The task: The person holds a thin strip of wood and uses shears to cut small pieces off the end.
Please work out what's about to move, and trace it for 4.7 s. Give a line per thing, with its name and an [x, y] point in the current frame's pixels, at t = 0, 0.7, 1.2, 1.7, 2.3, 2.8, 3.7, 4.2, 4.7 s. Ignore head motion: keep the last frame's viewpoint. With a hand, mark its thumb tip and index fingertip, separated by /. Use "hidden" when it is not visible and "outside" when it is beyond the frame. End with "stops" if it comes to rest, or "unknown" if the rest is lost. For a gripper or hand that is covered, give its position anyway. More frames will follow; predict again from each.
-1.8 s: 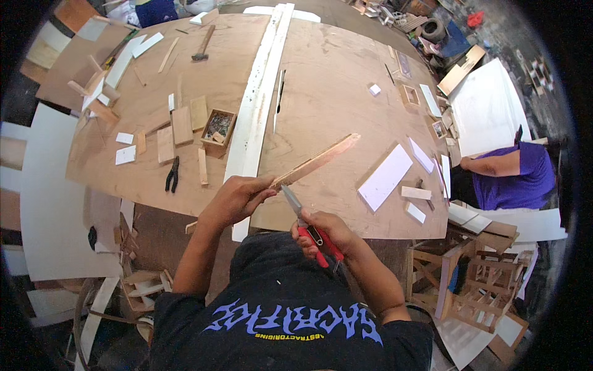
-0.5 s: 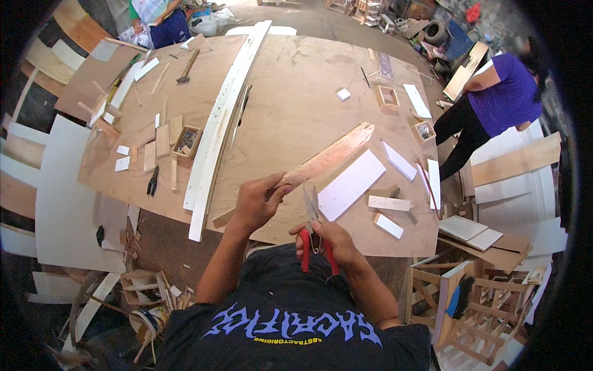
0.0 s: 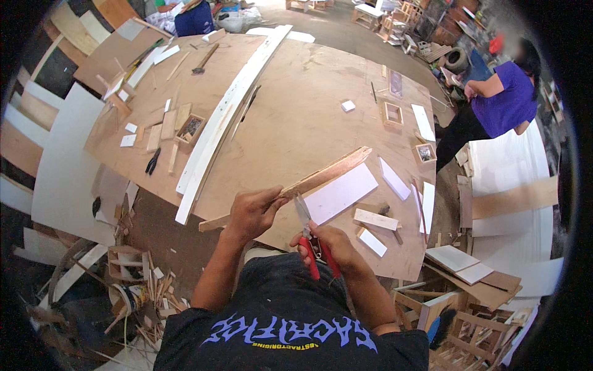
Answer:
thin wooden strip: [295, 189] [238, 181] [192, 162] [200, 142] [260, 170] [334, 195] [361, 173] [367, 157] [360, 158]
red-handled shears: [311, 236] [256, 225] [214, 209] [222, 237] [263, 237] [338, 248] [362, 232] [368, 226] [373, 221]
left hand: [284, 201]/[281, 190] [232, 192]/[229, 181] [190, 169]/[189, 160] [194, 152]/[205, 146] [241, 174]/[262, 165] [322, 208]/[334, 191] [353, 178]/[356, 175] [361, 172]/[365, 164] [361, 176]/[359, 163]
right hand: [312, 222]/[295, 243] [255, 211]/[242, 233] [213, 195]/[205, 217] [209, 247]/[212, 230] [257, 246]/[247, 239] [342, 245]/[322, 260] [369, 232]/[342, 245] [384, 223]/[343, 235] [387, 212]/[349, 230]

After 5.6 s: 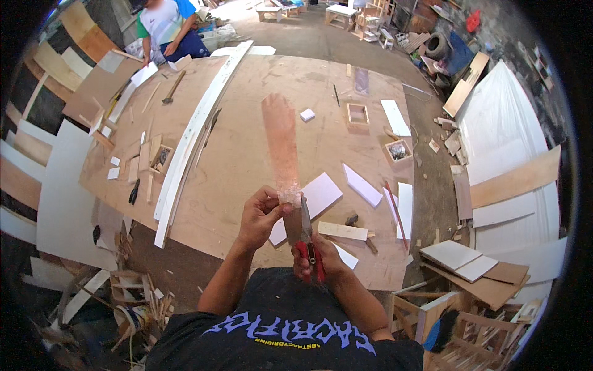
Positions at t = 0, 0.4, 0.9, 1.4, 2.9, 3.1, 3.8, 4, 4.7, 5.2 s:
thin wooden strip: [288, 187] [280, 187] [270, 205] [240, 210] [225, 203] [238, 207] [340, 221] [348, 228] [302, 240] [202, 216]
red-handled shears: [309, 241] [299, 248] [285, 260] [256, 259] [226, 256] [239, 260] [340, 273] [352, 278] [324, 288] [213, 257]
left hand: [287, 205]/[285, 197] [281, 205]/[279, 197] [270, 219]/[265, 216] [241, 218]/[237, 214] [225, 217]/[226, 209] [238, 222]/[243, 214] [336, 234]/[339, 229] [346, 239]/[349, 238] [306, 251]/[307, 245] [203, 222]/[206, 218]
right hand: [319, 228]/[295, 253] [308, 237]/[280, 260] [293, 248]/[267, 271] [259, 244]/[243, 266] [236, 246]/[214, 248] [250, 250]/[224, 251] [350, 263]/[327, 280] [361, 266]/[338, 282] [329, 271]/[308, 292] [214, 239]/[207, 265]

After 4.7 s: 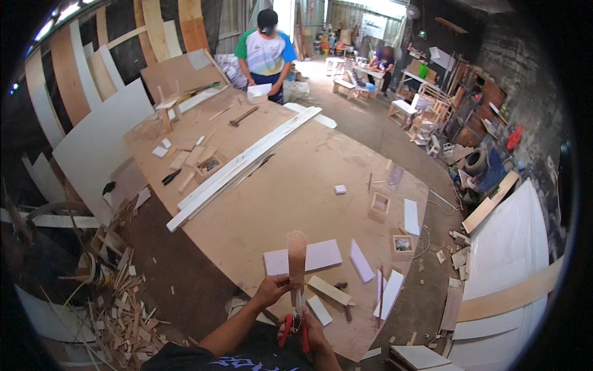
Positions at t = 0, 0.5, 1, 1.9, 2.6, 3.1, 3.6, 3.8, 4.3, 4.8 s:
thin wooden strip: [296, 276] [226, 222] [198, 177] [304, 241] [281, 242] [256, 215] [267, 214] [284, 222] [323, 255] [331, 271]
red-handled shears: [297, 321] [220, 255] [185, 216] [291, 289] [272, 296] [239, 269] [241, 262] [254, 267] [301, 297] [319, 315]
left hand: [296, 286]/[299, 283] [224, 227]/[228, 226] [195, 184]/[203, 181] [301, 251]/[308, 250] [269, 251]/[275, 249] [250, 212]/[265, 216] [255, 218]/[275, 211] [272, 226]/[287, 225] [315, 264]/[322, 260] [328, 281]/[334, 278]
right hand: [308, 308]/[282, 319] [229, 242]/[210, 259] [194, 210]/[175, 220] [310, 279]/[275, 289] [284, 284]/[257, 303] [245, 269]/[227, 269] [260, 260]/[227, 256] [274, 266]/[238, 262] [316, 289]/[286, 296] [329, 309]/[305, 310]

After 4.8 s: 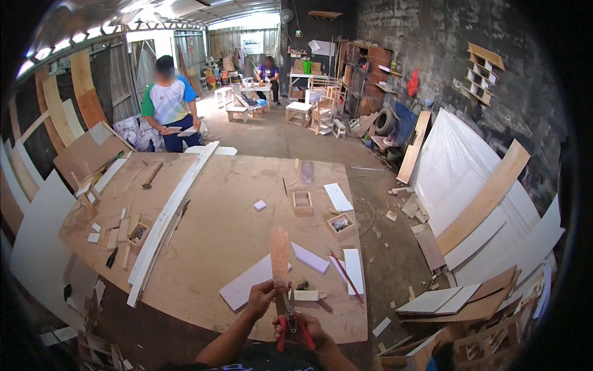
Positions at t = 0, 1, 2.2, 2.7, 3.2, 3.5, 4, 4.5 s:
thin wooden strip: [280, 278] [190, 264] [157, 282] [154, 280] [167, 285] [155, 272] [163, 247] [176, 253]
red-handled shears: [291, 320] [226, 313] [171, 324] [156, 322] [170, 323] [189, 314] [179, 288] [199, 292]
left hand: [282, 288]/[286, 283] [189, 271]/[197, 268] [155, 290]/[163, 285] [152, 288]/[160, 285] [166, 291]/[171, 287] [151, 275]/[161, 272] [159, 255]/[168, 247] [173, 264]/[181, 257]
right hand: [295, 311]/[276, 322] [227, 310]/[212, 315] [174, 317]/[161, 325] [158, 314]/[148, 324] [173, 314]/[163, 327] [187, 309]/[179, 317] [180, 280]/[171, 296] [201, 278]/[195, 301]

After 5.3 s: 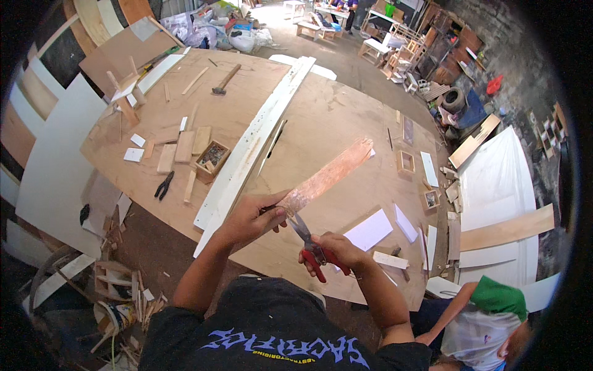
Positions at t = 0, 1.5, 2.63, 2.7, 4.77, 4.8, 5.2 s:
thin wooden strip: [296, 199] [273, 178] [282, 183] [284, 182] [403, 251] [403, 250] [389, 239]
red-handled shears: [312, 247] [287, 223] [289, 235] [291, 234] [401, 300] [401, 300] [388, 290]
left hand: [287, 210]/[294, 192] [269, 190]/[274, 172] [273, 194]/[281, 178] [274, 196]/[282, 180] [396, 255]/[402, 251] [396, 254]/[401, 250] [381, 248]/[384, 241]
right hand: [313, 234]/[304, 259] [291, 210]/[275, 235] [293, 222]/[284, 246] [295, 223]/[286, 245] [406, 286]/[395, 310] [406, 286]/[396, 309] [393, 277]/[381, 299]

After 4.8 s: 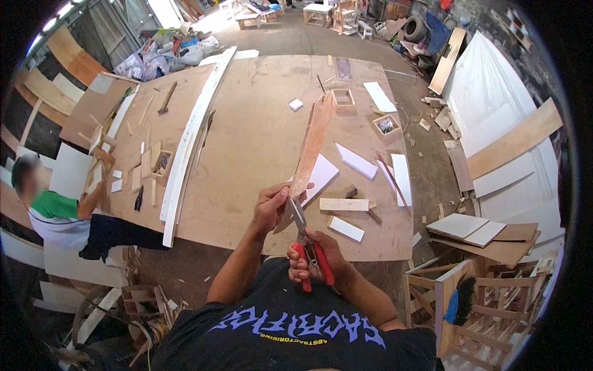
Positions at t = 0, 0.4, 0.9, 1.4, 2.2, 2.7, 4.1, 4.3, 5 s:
thin wooden strip: [299, 184] [293, 177] [254, 173] [215, 170] [228, 188] [285, 190] [241, 180] [225, 181] [201, 173]
red-handled shears: [306, 243] [298, 234] [277, 218] [230, 144] [242, 197] [334, 204] [260, 217] [237, 216] [212, 212]
left hand: [285, 190]/[303, 184] [282, 189]/[290, 181] [250, 182]/[251, 174] [212, 182]/[222, 181] [225, 195]/[232, 196] [281, 199]/[288, 193] [234, 190]/[245, 189] [214, 190]/[225, 186] [190, 180]/[204, 179]
right hand: [310, 225]/[298, 256] [300, 218]/[289, 246] [277, 210]/[263, 224] [215, 158]/[218, 143] [231, 196]/[232, 190] [326, 207]/[320, 198] [254, 224]/[251, 226] [232, 214]/[229, 226] [210, 202]/[205, 221]

